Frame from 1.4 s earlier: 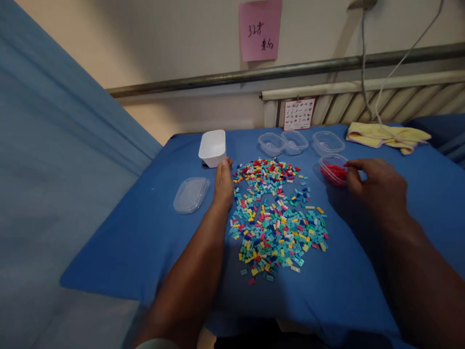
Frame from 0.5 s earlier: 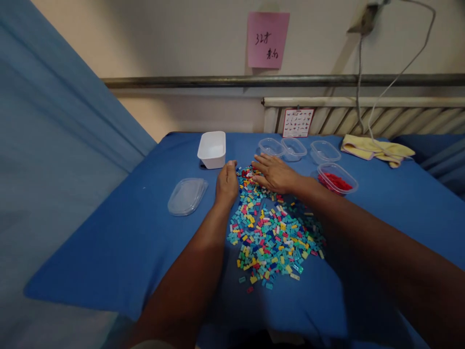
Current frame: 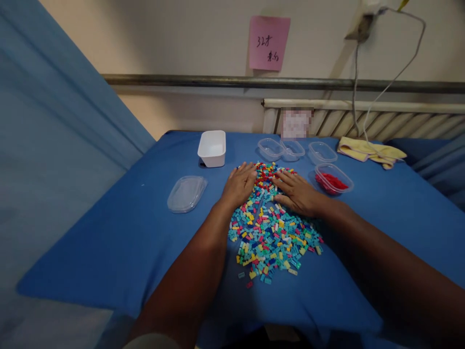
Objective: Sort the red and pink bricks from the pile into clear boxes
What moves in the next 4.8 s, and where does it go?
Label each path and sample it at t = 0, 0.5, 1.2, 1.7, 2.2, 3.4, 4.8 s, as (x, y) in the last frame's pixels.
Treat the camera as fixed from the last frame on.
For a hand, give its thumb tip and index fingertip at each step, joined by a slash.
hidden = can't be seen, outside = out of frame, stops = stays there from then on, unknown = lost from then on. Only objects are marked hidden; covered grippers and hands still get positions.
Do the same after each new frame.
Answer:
left hand: (256, 173)/(260, 168) (248, 168)/(250, 181) (234, 160)/(244, 171) (233, 159)/(244, 170) (233, 158)/(244, 170) (237, 160)/(246, 171) (239, 160)/(246, 172)
right hand: (274, 198)/(271, 180) (247, 211)/(249, 186) (263, 233)/(261, 204) (271, 212)/(272, 190) (243, 248)/(247, 213) (299, 193)/(293, 192) (318, 178)/(312, 175)

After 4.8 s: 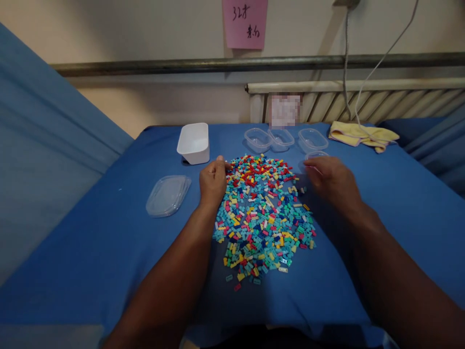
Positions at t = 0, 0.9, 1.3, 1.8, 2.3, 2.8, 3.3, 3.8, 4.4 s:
right hand: (306, 170)/(301, 166) (277, 186)/(273, 185) (274, 188)/(269, 190) (280, 181)/(274, 182) (319, 168)/(316, 167) (253, 202)/(244, 201) (257, 199)/(248, 197) stops

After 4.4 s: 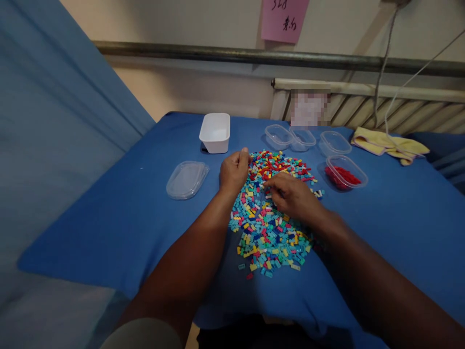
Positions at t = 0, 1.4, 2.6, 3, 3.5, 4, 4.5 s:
right hand: (273, 191)/(263, 188) (326, 174)/(318, 170) (308, 172)/(299, 168) (311, 171)/(304, 171) (327, 170)/(325, 159) (268, 201)/(270, 177) (304, 187)/(302, 192)

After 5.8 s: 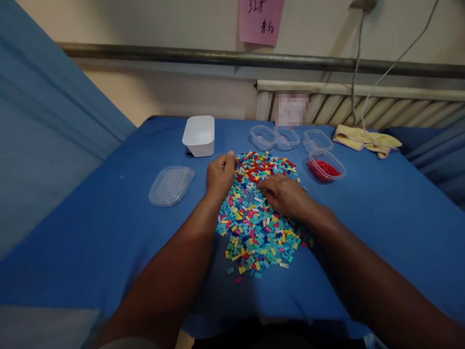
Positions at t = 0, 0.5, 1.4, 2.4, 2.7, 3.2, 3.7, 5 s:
right hand: (267, 192)/(257, 189) (277, 181)/(271, 182) (300, 169)/(293, 166) (281, 179)/(275, 183) (280, 193)/(276, 198) (266, 179)/(262, 181) (258, 183)/(250, 180) (259, 186)/(253, 186)

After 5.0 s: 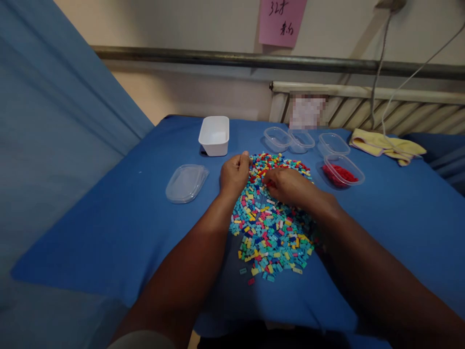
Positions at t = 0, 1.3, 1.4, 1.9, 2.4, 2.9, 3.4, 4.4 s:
pile of small multicolored bricks: (273, 217) (273, 217) (273, 217) (277, 216) (294, 218) stops
left hand: (247, 152)/(251, 166) (248, 153)/(248, 161) (250, 161)/(249, 162) (251, 182)/(254, 180) (250, 183)/(253, 183) (294, 194)/(287, 188) (297, 194)/(291, 187) (274, 189)/(282, 188)
right hand: (272, 187)/(265, 186) (334, 178)/(332, 178) (336, 176)/(330, 176) (287, 219)/(274, 200) (296, 202)/(287, 198) (297, 199)/(291, 189) (300, 199)/(292, 195) (305, 192)/(298, 190)

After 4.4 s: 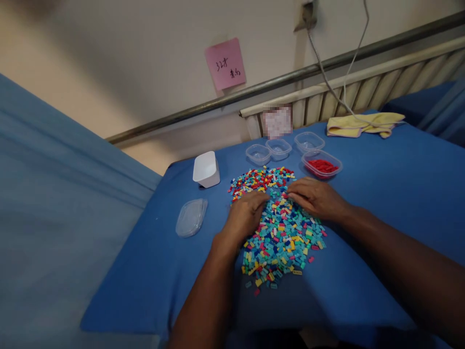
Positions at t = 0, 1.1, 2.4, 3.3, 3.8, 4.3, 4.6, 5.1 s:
handful of small red bricks: hidden hidden hidden (275, 198) (285, 201) hidden hidden hidden
left hand: (263, 203)/(270, 199) (236, 189)/(240, 187) (239, 191)/(238, 188) (269, 197)/(274, 195) (268, 196)/(274, 188) (263, 193)/(265, 192) (257, 191)/(259, 193) (271, 194)/(270, 186)
right hand: (289, 197)/(285, 197) (293, 190)/(291, 195) (292, 191)/(292, 196) (277, 204)/(270, 193) (283, 195)/(280, 193) (326, 163)/(314, 159) (313, 171)/(305, 165) (285, 199)/(278, 199)

